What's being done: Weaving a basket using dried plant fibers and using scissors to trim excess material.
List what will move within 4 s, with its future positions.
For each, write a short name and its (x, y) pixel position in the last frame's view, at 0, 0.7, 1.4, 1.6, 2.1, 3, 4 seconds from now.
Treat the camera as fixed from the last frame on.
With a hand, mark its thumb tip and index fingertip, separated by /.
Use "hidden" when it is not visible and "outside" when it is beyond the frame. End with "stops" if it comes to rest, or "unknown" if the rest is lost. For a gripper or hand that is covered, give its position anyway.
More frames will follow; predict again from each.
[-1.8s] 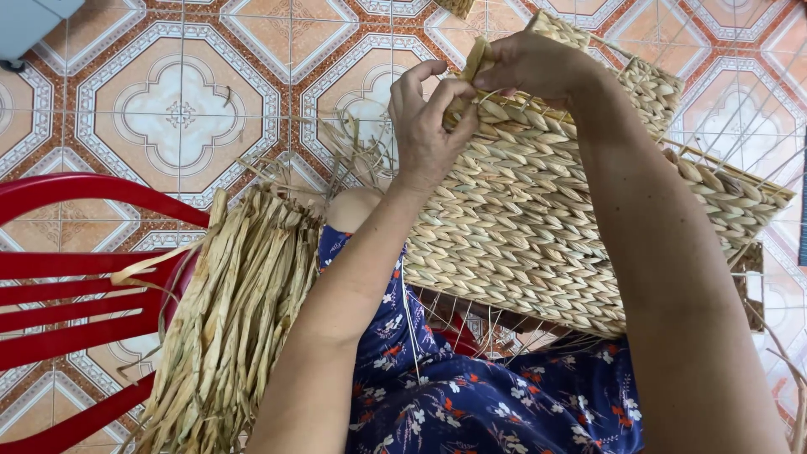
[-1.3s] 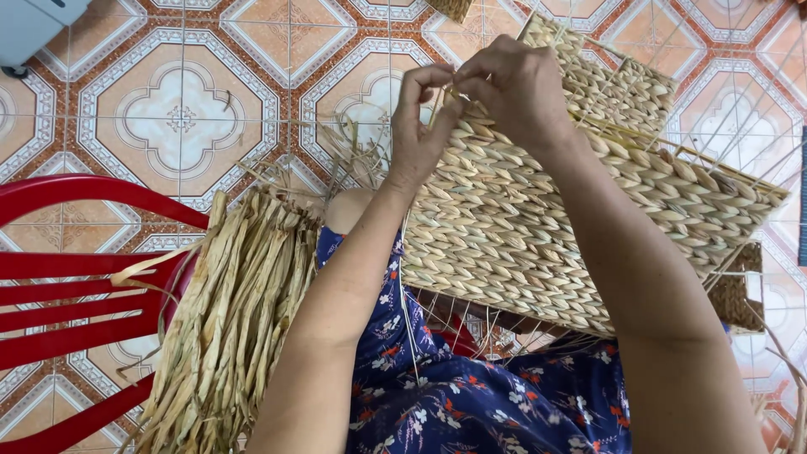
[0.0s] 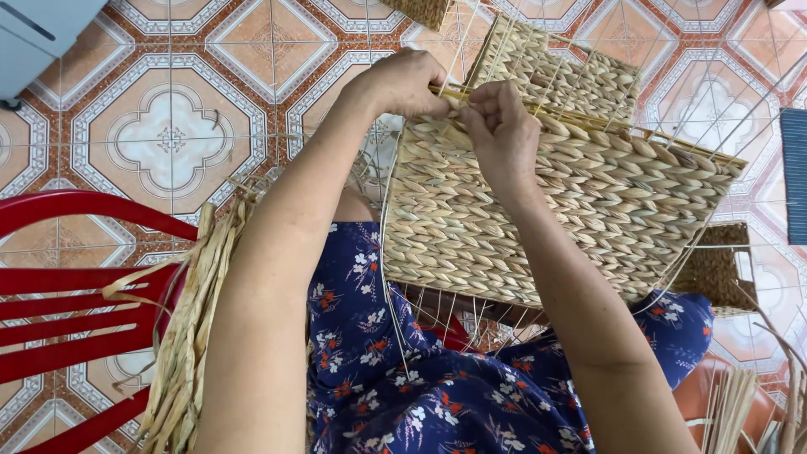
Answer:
partly woven basket on yellow wire frame: (536, 208) (550, 206) (558, 214) (551, 211) (549, 207) (535, 240) (520, 249)
dried plant fiber strand: (456, 108) (436, 103) (431, 91) (428, 75) hidden hidden hidden
left hand: (442, 117)/(429, 108) (437, 81)/(444, 93) (442, 71)/(442, 71) (427, 59)/(449, 40) (420, 80)/(432, 82) (358, 157)/(372, 152) (385, 183)/(390, 174)
right hand: (468, 109)/(477, 99) (453, 125)/(456, 105) (525, 95)/(526, 92) (562, 104)/(568, 99) (552, 112)/(555, 101) (705, 298)/(723, 288) outside

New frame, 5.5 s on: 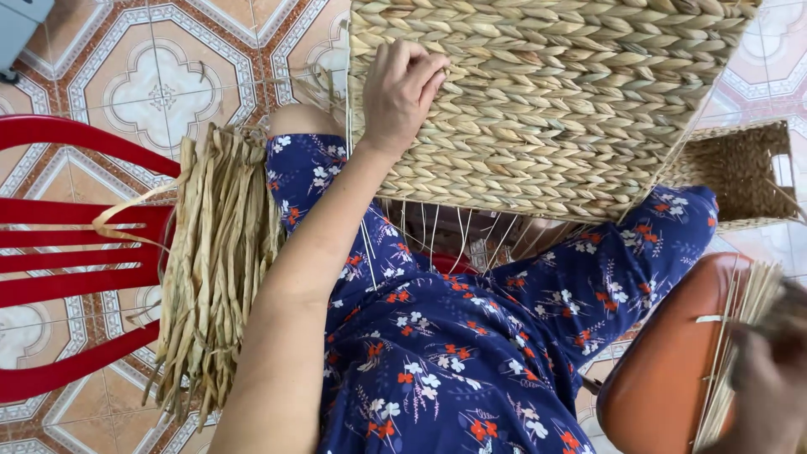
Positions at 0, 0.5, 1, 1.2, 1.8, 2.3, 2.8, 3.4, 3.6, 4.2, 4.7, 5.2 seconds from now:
partly woven basket on yellow wire frame: (530, 95) (529, 102) (522, 104) (522, 104) (522, 111) (526, 107) (526, 109) (526, 108) (526, 109) (524, 110) (528, 116) (544, 119)
metal scissors: (782, 322) (486, 116) (479, 159) (541, 175) (516, 153) (520, 149) (539, 155) (527, 131) (525, 129) (520, 128) (653, 180) (734, 188)
left hand: (447, 74)/(442, 62) (432, 71)/(427, 69) (391, 59)/(391, 62) (375, 106)/(380, 103) (469, 95)/(463, 93) (473, 91)/(467, 92) (484, 91)/(472, 90) (484, 94)/(476, 94) (484, 94)/(475, 95) (483, 90)/(475, 90) (434, 172)/(435, 170) (398, 161)/(400, 142)
right hand: (706, 311)/(754, 275) (498, 158)/(512, 106) (491, 192)/(501, 153) (542, 211)/(557, 175) (518, 195)/(529, 151) (521, 193)/(532, 150) (539, 199)/(552, 154) (537, 168)/(539, 125) (537, 167)/(539, 122) (528, 168)/(533, 120) (645, 178)/(666, 159) (707, 207)/(736, 191)

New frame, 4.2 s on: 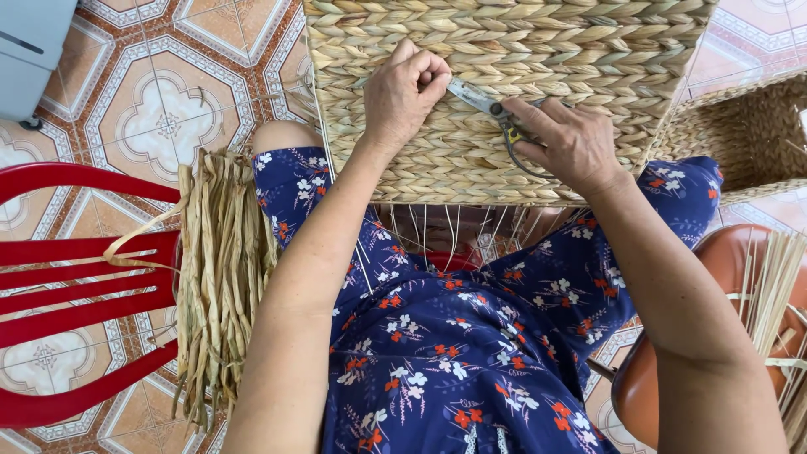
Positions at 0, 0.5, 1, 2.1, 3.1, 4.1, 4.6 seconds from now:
partly woven basket on yellow wire frame: (496, 91) (501, 97) (518, 98) (525, 76) (503, 69) (504, 85) (504, 85)
metal scissors: (496, 110) (649, 145) (742, 142) (692, 133) (632, 1) (779, 312) (781, 314)
left hand: (451, 74)/(442, 76) (411, 170)/(413, 167) (373, 163)/(372, 143) (480, 17)/(485, 1) outside (306, 91)/(304, 70) (429, 110)/(429, 90)
right hand: (511, 149)/(510, 99) (640, 144)/(661, 120) (712, 167)/(745, 145) (667, 183)/(713, 132) (630, 65)/outside (750, 337)/(786, 330) (748, 343)/(785, 326)

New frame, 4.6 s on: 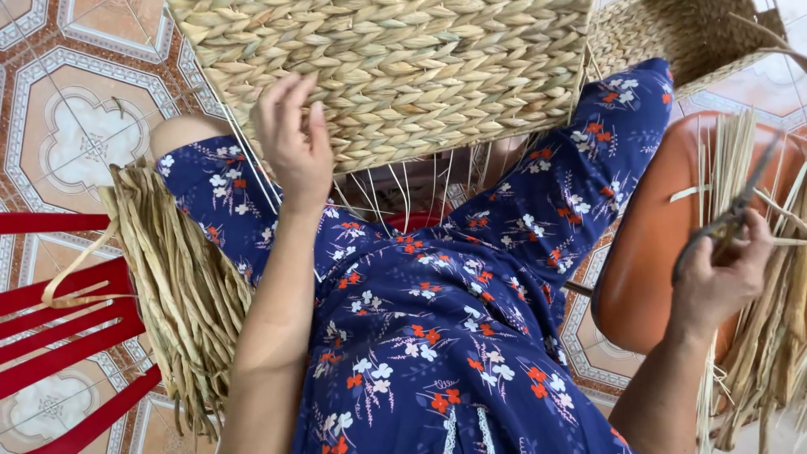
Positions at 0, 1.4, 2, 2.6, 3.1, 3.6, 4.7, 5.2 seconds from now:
partly woven basket on yellow wire frame: (397, 48) (374, 39) (378, 24) (364, 20) outside hidden outside outside
metal scissors: (735, 212) (719, 212) (688, 218) (689, 214) (690, 218) (698, 209) hidden (639, 196)
left hand: (315, 100)/(306, 78) (187, 89)/(161, 68) (178, 67)/(196, 47) outside outside unknown
right hand: (710, 249)/(741, 223) (698, 252)/(728, 233) (664, 247)/(705, 234) (661, 247)/(705, 229) (666, 244)/(709, 223) (684, 226)/(728, 207) outside outside

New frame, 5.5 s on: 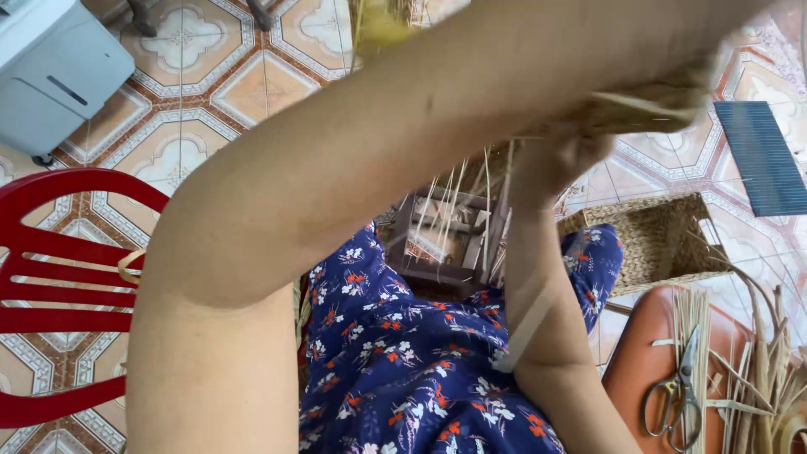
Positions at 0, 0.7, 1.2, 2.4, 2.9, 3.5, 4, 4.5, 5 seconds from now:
partly woven basket on yellow wire frame: (605, 101) (572, 227) (526, 250) (530, 236) (532, 232) (542, 256) (473, 202) stops
metal scissors: (682, 378) (682, 378) (682, 378) outside outside (642, 331) (656, 295) (668, 290) (671, 279)
right hand: (576, 103)/(565, 106) (658, 306)/(645, 280) (592, 346)/(582, 327) outside outside (579, 312)/(603, 290) (579, 283)/(621, 272) (584, 280)/(635, 271) (599, 277)/(639, 257)

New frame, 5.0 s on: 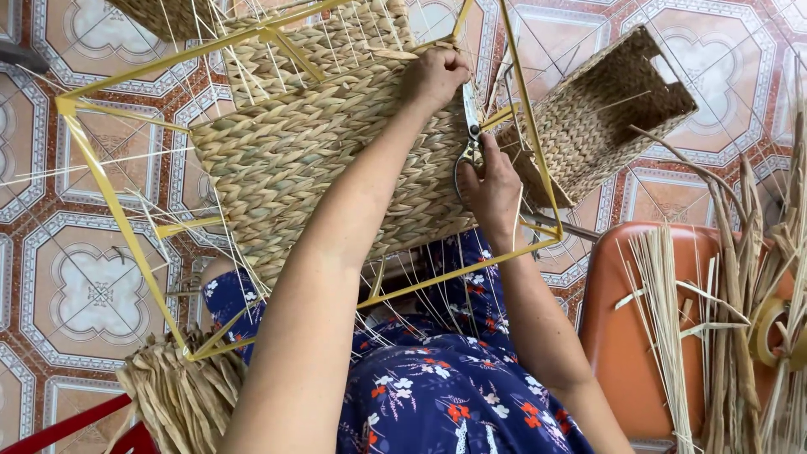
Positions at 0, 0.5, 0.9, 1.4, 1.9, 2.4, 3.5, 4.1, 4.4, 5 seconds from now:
partly woven basket on yellow wire frame: (334, 166) (339, 169) (340, 163) (338, 163) (341, 166) (339, 164) (355, 176) (347, 233) (363, 259) (369, 265)
metal scissors: (473, 131) (473, 131) (471, 134) (461, 111) (462, 105) (455, 95) (501, 139) (460, 247) (453, 268) (449, 282)
left hand: (466, 74)/(467, 75) (465, 78)/(462, 76) (446, 36)/(447, 42) (446, 45)/(439, 48) (451, 48)/(441, 50) (451, 50)/(441, 52) (155, 301)/(124, 260) (101, 393)/(54, 340) (173, 396)/(135, 346) (353, 268)/(367, 240)
right hand: (467, 166)/(485, 131) (467, 165)/(489, 130) (465, 170)/(486, 137) (445, 148)/(478, 112) (445, 138)/(479, 105) (439, 126)/(470, 98) (498, 170)/(512, 141) (479, 271)/(479, 236) (473, 296)/(472, 263) (466, 315)/(464, 276)

